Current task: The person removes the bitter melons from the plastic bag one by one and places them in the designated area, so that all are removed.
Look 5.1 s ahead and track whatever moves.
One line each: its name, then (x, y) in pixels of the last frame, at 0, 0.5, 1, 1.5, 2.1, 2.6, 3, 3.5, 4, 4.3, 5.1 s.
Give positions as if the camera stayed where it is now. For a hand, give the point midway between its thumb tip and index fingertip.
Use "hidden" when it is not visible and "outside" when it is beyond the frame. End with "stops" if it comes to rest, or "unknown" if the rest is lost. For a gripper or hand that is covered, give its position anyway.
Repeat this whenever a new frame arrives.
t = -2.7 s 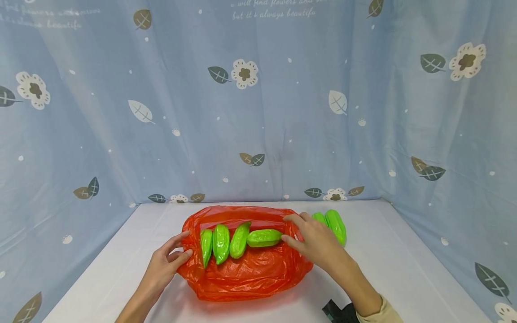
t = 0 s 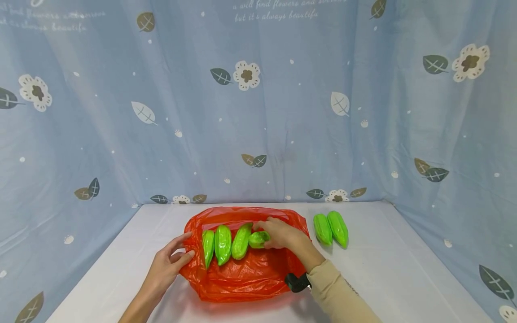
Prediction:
green bitter melon: (258, 240) (259, 240) (259, 240) (259, 239) (256, 236) (253, 235) (253, 234) (259, 237) (268, 238) (274, 239) (296, 236)
right hand: (257, 242) (257, 243) (259, 243) (258, 242) (254, 241) (250, 239) (250, 237) (252, 238) (260, 236) (264, 235) (288, 231)

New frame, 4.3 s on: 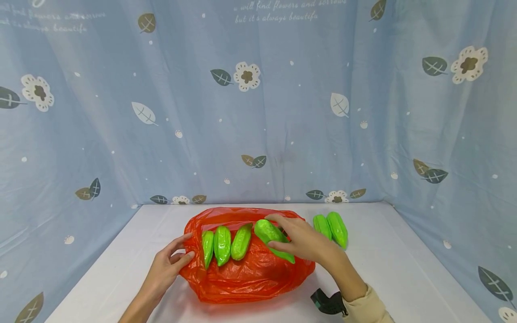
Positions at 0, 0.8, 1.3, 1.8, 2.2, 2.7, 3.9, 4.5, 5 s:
green bitter melon: (274, 240) (296, 236) (312, 235) (325, 229) (335, 223) (345, 220) (357, 228) stops
right hand: (264, 236) (288, 231) (304, 229) (319, 221) (330, 213) (344, 210) (358, 219) stops

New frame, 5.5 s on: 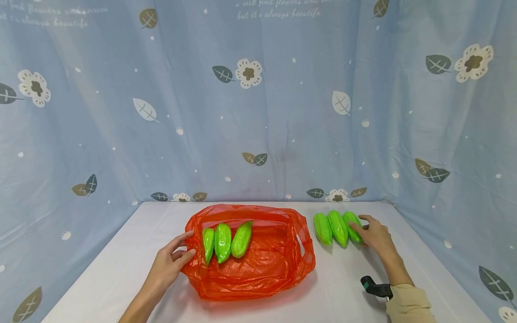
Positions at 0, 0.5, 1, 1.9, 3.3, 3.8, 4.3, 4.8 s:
right hand: (356, 222) (359, 222) (359, 217) (351, 215) (322, 219) (309, 224) (292, 234) (285, 232)

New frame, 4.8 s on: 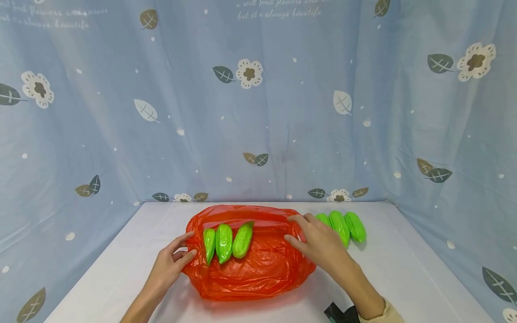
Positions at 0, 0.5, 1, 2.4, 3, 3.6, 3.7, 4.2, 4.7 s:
right hand: (286, 232) (268, 231) (258, 235) (242, 233) (239, 232) (240, 234) (241, 234) (243, 235) (246, 234)

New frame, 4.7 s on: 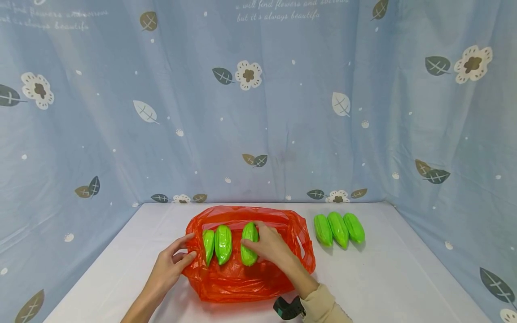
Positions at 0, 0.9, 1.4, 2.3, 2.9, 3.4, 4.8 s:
green bitter melon: (250, 244) (264, 244) (276, 242) (312, 236) (325, 239) (333, 253) (336, 273)
right hand: (245, 235) (260, 234) (271, 231) (308, 226) (321, 231) (329, 243) (330, 263)

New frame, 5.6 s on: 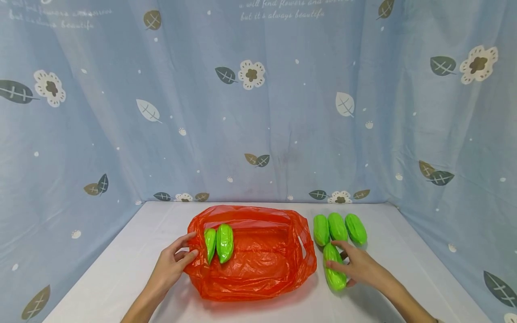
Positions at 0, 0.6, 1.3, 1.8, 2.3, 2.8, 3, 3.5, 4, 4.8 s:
right hand: (329, 256) (330, 255) (333, 243) (318, 230) (303, 224) (283, 223) (276, 225) (260, 232) (250, 237) (237, 241)

